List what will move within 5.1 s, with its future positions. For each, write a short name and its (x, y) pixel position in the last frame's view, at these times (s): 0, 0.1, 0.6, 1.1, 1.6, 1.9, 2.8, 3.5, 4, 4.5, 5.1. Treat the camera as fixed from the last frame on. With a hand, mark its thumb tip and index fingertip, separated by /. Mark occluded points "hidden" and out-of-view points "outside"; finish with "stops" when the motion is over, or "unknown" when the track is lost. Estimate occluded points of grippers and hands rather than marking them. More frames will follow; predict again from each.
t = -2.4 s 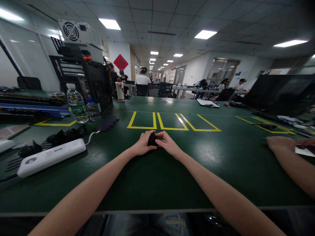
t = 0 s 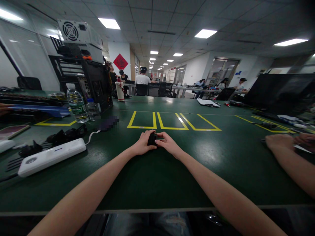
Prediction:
right hand: (156, 141)/(156, 136) (156, 142)/(157, 136) (156, 141)/(155, 135) (157, 141)/(156, 135) (157, 141)/(157, 137) (157, 141)/(156, 135) (157, 141)/(157, 137) (157, 141)/(157, 137) (157, 143)/(158, 137) (159, 143)/(159, 134) (161, 145)/(163, 139)

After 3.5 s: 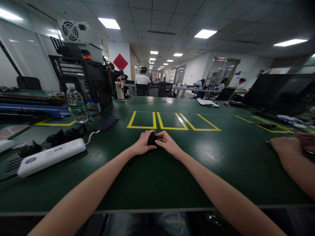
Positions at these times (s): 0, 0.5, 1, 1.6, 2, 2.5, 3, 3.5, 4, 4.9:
black computer mouse: (152, 139) (152, 139) (152, 138) (152, 139) (119, 157) (51, 175) (125, 145) (154, 139) stops
left hand: (156, 147)/(156, 131) (156, 147)/(156, 131) (156, 145)/(155, 131) (155, 147)/(154, 132) (121, 165)/(124, 145) (59, 182)/(62, 159) (129, 153)/(130, 137) (157, 147)/(157, 132) stops
right hand: (157, 141)/(157, 137) (156, 143)/(157, 137) (159, 143)/(159, 134) (161, 145)/(162, 139) (123, 165)/(123, 150) (48, 181)/(59, 166) (127, 149)/(129, 140) (157, 143)/(157, 137) stops

